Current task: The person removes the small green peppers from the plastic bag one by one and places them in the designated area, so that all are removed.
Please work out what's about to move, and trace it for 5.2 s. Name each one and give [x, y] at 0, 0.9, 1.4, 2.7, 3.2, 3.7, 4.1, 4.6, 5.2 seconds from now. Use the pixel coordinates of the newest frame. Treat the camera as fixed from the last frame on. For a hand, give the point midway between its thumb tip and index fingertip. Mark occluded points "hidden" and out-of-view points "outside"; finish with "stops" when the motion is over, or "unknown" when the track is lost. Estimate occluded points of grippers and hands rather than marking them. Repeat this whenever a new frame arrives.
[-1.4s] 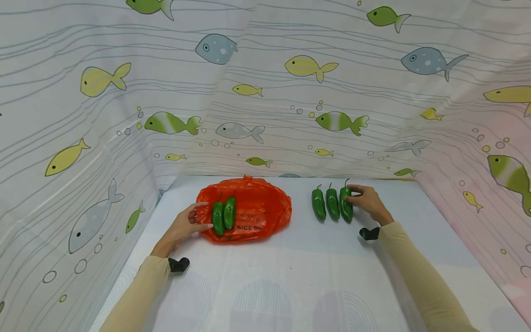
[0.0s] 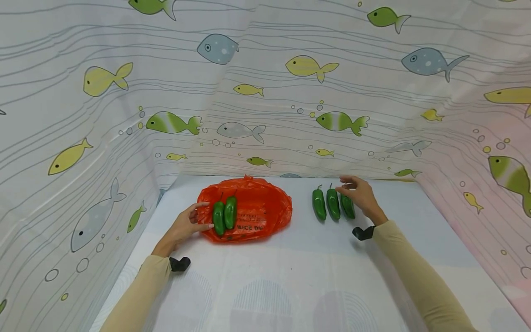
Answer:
right hand: [335, 183] [298, 184] [275, 189] [232, 206] [226, 202] [224, 203] [224, 205] [225, 205] [231, 203]

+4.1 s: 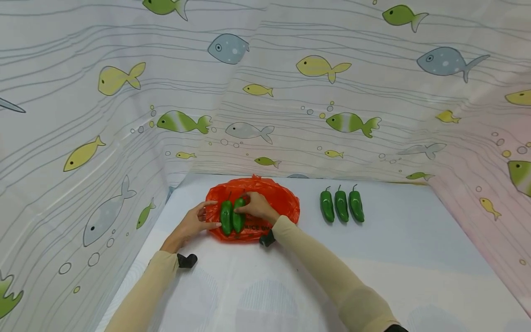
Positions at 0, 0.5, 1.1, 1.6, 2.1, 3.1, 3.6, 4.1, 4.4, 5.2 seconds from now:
small green pepper: [238, 215] [241, 215] [248, 214] [254, 216] [265, 216] [292, 206] [305, 204] [320, 203] [326, 202] [344, 202]
right hand: [232, 205] [233, 205] [239, 202] [245, 204] [256, 204] [283, 194] [299, 192] [313, 190] [321, 189] [340, 189]

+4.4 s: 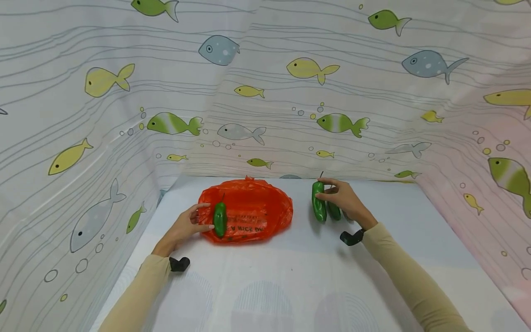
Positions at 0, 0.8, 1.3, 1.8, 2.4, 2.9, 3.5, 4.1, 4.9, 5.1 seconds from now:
small green pepper: [319, 201] [336, 201] [348, 201] [358, 203] [363, 205] stops
right hand: [313, 188] [332, 188] [344, 191] [354, 192] [359, 194] [361, 196] [361, 196] [356, 186] [319, 185] [308, 185]

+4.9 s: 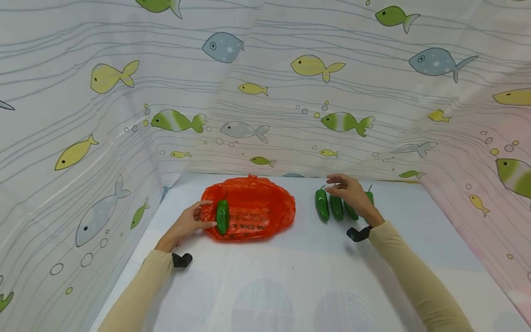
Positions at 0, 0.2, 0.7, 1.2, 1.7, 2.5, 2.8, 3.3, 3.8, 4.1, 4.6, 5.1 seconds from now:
right hand: [322, 184] [311, 184] [286, 190] [263, 197] [241, 203] [224, 207] [220, 208] [216, 209] stops

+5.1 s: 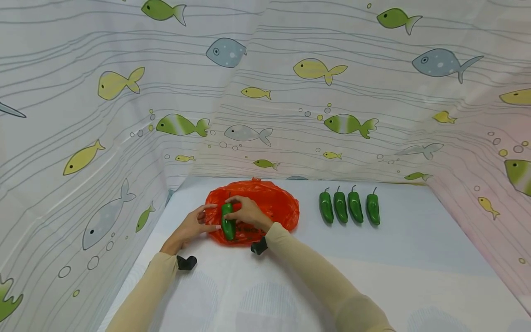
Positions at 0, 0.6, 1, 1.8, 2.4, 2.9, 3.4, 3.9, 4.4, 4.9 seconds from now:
small green pepper: [228, 221] [230, 221] [232, 221] [243, 215] [254, 212] [263, 209] [277, 207] [290, 205] [307, 204] [323, 204]
right hand: [219, 211] [221, 209] [222, 210] [233, 204] [244, 200] [254, 198] [268, 196] [282, 193] [299, 192] [316, 191]

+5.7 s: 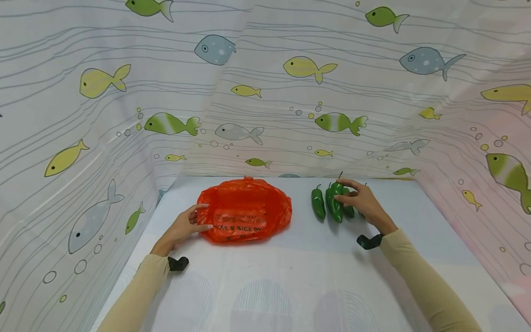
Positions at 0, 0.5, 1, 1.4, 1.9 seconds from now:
small green pepper: [336, 202] [351, 203] [367, 204] [376, 204] [379, 205]
right hand: [333, 189] [348, 191] [363, 192] [372, 192] [375, 192]

